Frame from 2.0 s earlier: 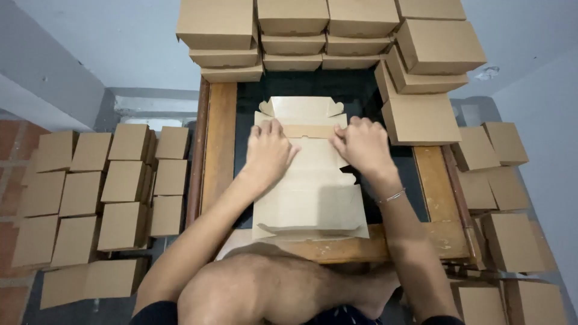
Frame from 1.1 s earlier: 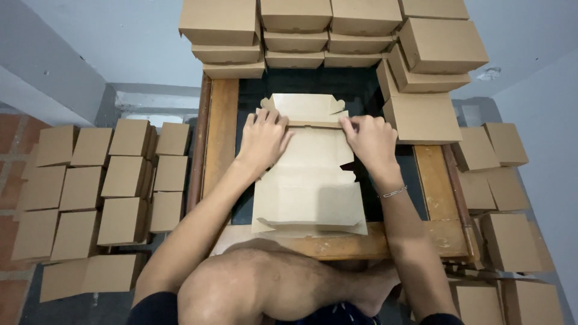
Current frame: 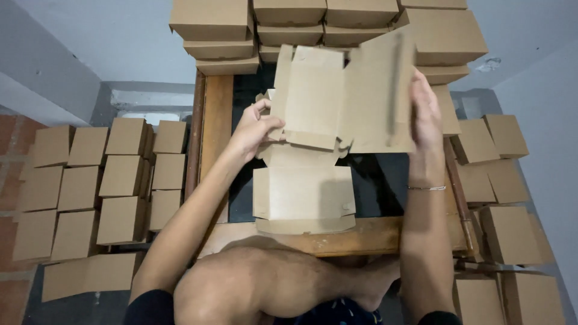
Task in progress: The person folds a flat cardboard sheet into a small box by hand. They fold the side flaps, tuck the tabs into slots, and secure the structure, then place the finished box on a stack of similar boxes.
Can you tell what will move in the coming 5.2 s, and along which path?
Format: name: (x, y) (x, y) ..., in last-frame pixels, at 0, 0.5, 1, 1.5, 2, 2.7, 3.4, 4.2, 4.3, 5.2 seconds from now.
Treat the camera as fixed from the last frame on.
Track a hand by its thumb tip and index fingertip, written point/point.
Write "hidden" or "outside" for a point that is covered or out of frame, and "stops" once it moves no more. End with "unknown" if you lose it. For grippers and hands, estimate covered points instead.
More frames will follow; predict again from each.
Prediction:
flat die-cut cardboard box sheet: (341, 97) (334, 115) (334, 116) (335, 129) (332, 127) (332, 129) (334, 126) (310, 120) (310, 119) (312, 115)
left hand: (284, 123)/(281, 112) (282, 144)/(279, 130) (276, 154)/(278, 134) (282, 161)/(280, 146) (272, 153)/(265, 142) (272, 152)/(263, 146) (278, 144)/(265, 135) (256, 144)/(247, 140) (258, 144)/(250, 144) (259, 154)/(266, 148)
right hand: (418, 81)/(407, 66) (403, 82)/(397, 72) (297, 162)/(297, 143) (300, 166)/(314, 166) (280, 177)/(284, 161) (285, 175)/(282, 162) (295, 161)/(293, 157) (305, 150)/(310, 156) (306, 151)/(314, 155) (306, 151)/(304, 150)

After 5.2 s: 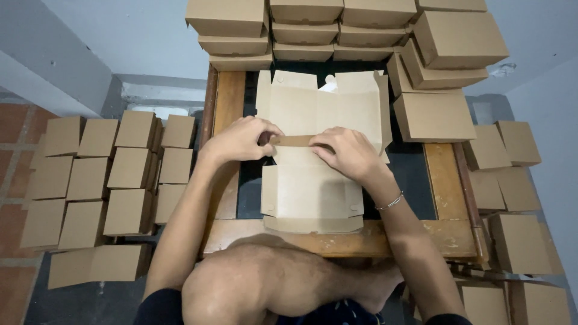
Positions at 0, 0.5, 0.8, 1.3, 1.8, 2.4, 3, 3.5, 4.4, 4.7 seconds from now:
flat die-cut cardboard box sheet: (323, 112) (322, 111) (320, 113) (320, 115) (321, 110) (314, 113) (294, 113) (295, 113) (297, 113) (302, 111)
left hand: (269, 149)/(276, 143) (275, 135)/(276, 134) (273, 135)/(275, 132) (292, 149)/(293, 149) (282, 156)/(279, 146) (296, 144)/(295, 145) (297, 142)/(296, 143) (292, 133)/(291, 135) (295, 143)/(289, 146) (316, 155)/(310, 144)
right hand: (316, 148)/(314, 147) (306, 152)/(301, 146) (280, 160)/(274, 148) (315, 159)/(311, 153) (305, 162)/(298, 148) (318, 159)/(317, 141) (318, 159)/(315, 158) (301, 160)/(304, 157) (324, 144)/(324, 147) (336, 136)/(328, 145)

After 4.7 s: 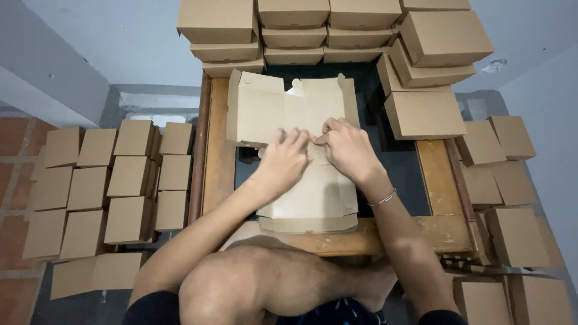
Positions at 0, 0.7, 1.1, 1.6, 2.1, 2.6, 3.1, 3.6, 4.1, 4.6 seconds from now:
flat die-cut cardboard box sheet: (293, 116) (287, 117) (269, 129) (268, 128) (268, 126) (266, 127) (268, 127) (267, 126) (262, 120) (259, 134)
left hand: (308, 159)/(302, 148) (297, 143)/(294, 142) (291, 184)/(287, 150) (287, 140)/(285, 141) (282, 138)/(283, 148) (282, 156)/(280, 153) (308, 165)/(309, 155) (301, 155)/(295, 148) (296, 139)/(290, 135) (299, 150)/(288, 153)
right hand: (327, 139)/(320, 148) (331, 134)/(325, 138) (309, 183)/(313, 145) (320, 143)/(318, 133) (320, 155)/(301, 157) (324, 154)/(311, 158) (343, 148)/(327, 155) (332, 165)/(321, 153) (316, 144)/(319, 148) (323, 155)/(320, 155)

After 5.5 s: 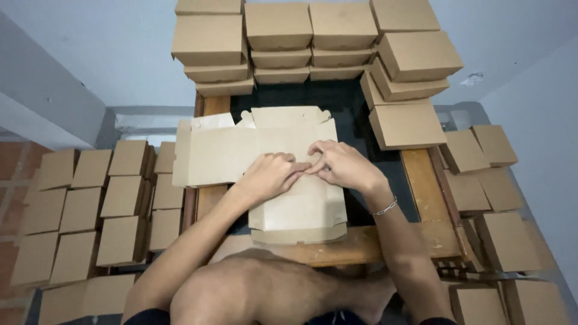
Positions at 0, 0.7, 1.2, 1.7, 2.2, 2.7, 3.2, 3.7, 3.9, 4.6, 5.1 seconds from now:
left hand: (299, 174)/(304, 170) (299, 172)/(304, 167) (299, 173)/(302, 170) (298, 173)/(302, 168) (298, 173)/(301, 167) (300, 171)/(303, 166) (301, 173)/(304, 168) (299, 173)/(303, 168) (302, 173)/(304, 169) (306, 194)/(304, 168) (289, 201)/(292, 171)
right hand: (320, 174)/(309, 176) (325, 175)/(311, 178) (313, 185)/(307, 177) (319, 178)/(325, 180) (313, 184)/(313, 176) (315, 183)/(314, 175) (315, 184)/(313, 177) (315, 184)/(312, 177) (314, 187)/(314, 177) (318, 182)/(319, 180) (324, 164)/(333, 167)

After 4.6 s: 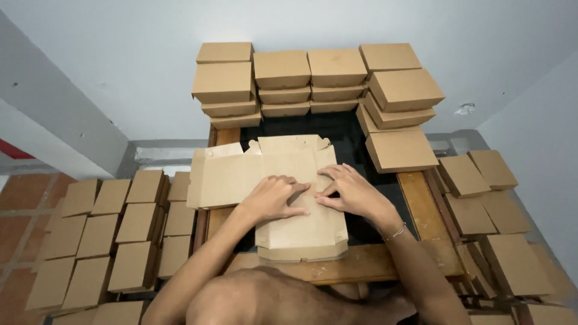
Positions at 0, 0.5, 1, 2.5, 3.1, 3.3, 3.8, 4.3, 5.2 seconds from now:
flat die-cut cardboard box sheet: (258, 178) (257, 177) (254, 173) (275, 171) (279, 177) (299, 177) (309, 148) stops
left hand: (306, 213)/(305, 190) (291, 220)/(294, 192) (298, 176)/(300, 170) (317, 221)/(321, 193) (377, 271)/(378, 221) (321, 158)/(321, 105) (267, 141)/(266, 136) (268, 167)/(261, 151) (273, 164)/(276, 165)
right hand: (318, 202)/(319, 201) (323, 185)/(332, 188) (309, 202)/(312, 187) (329, 165)/(323, 169) (331, 164)/(328, 170) (346, 145)/(351, 150) (301, 116)/(302, 103) (279, 196)/(280, 177) (294, 179)/(291, 169)

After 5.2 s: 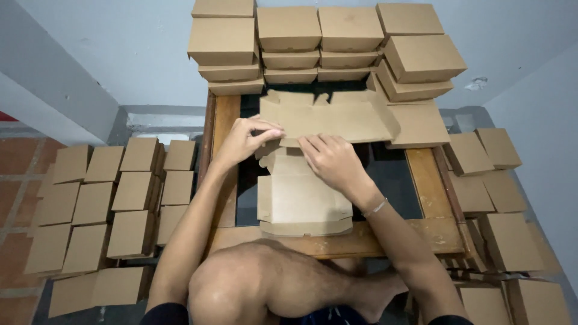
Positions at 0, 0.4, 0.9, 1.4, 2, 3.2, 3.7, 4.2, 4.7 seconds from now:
flat die-cut cardboard box sheet: (325, 120) (327, 134) (328, 133) (329, 130) (328, 131) (313, 123) stops
left hand: (282, 133)/(285, 134) (280, 155)/(282, 148) (278, 152)/(282, 132) (278, 152)/(283, 132) (276, 149)/(282, 130) (253, 123)/(252, 92) (279, 146)/(277, 148) (272, 143)/(274, 134) (273, 144)/(272, 145)
right hand: (304, 150)/(302, 139) (301, 179)/(311, 171) (281, 169)/(279, 162) (288, 170)/(287, 159) (282, 177)/(277, 157) (295, 161)/(295, 154) (297, 144)/(293, 142) (302, 152)/(302, 146) (296, 162)/(296, 154)

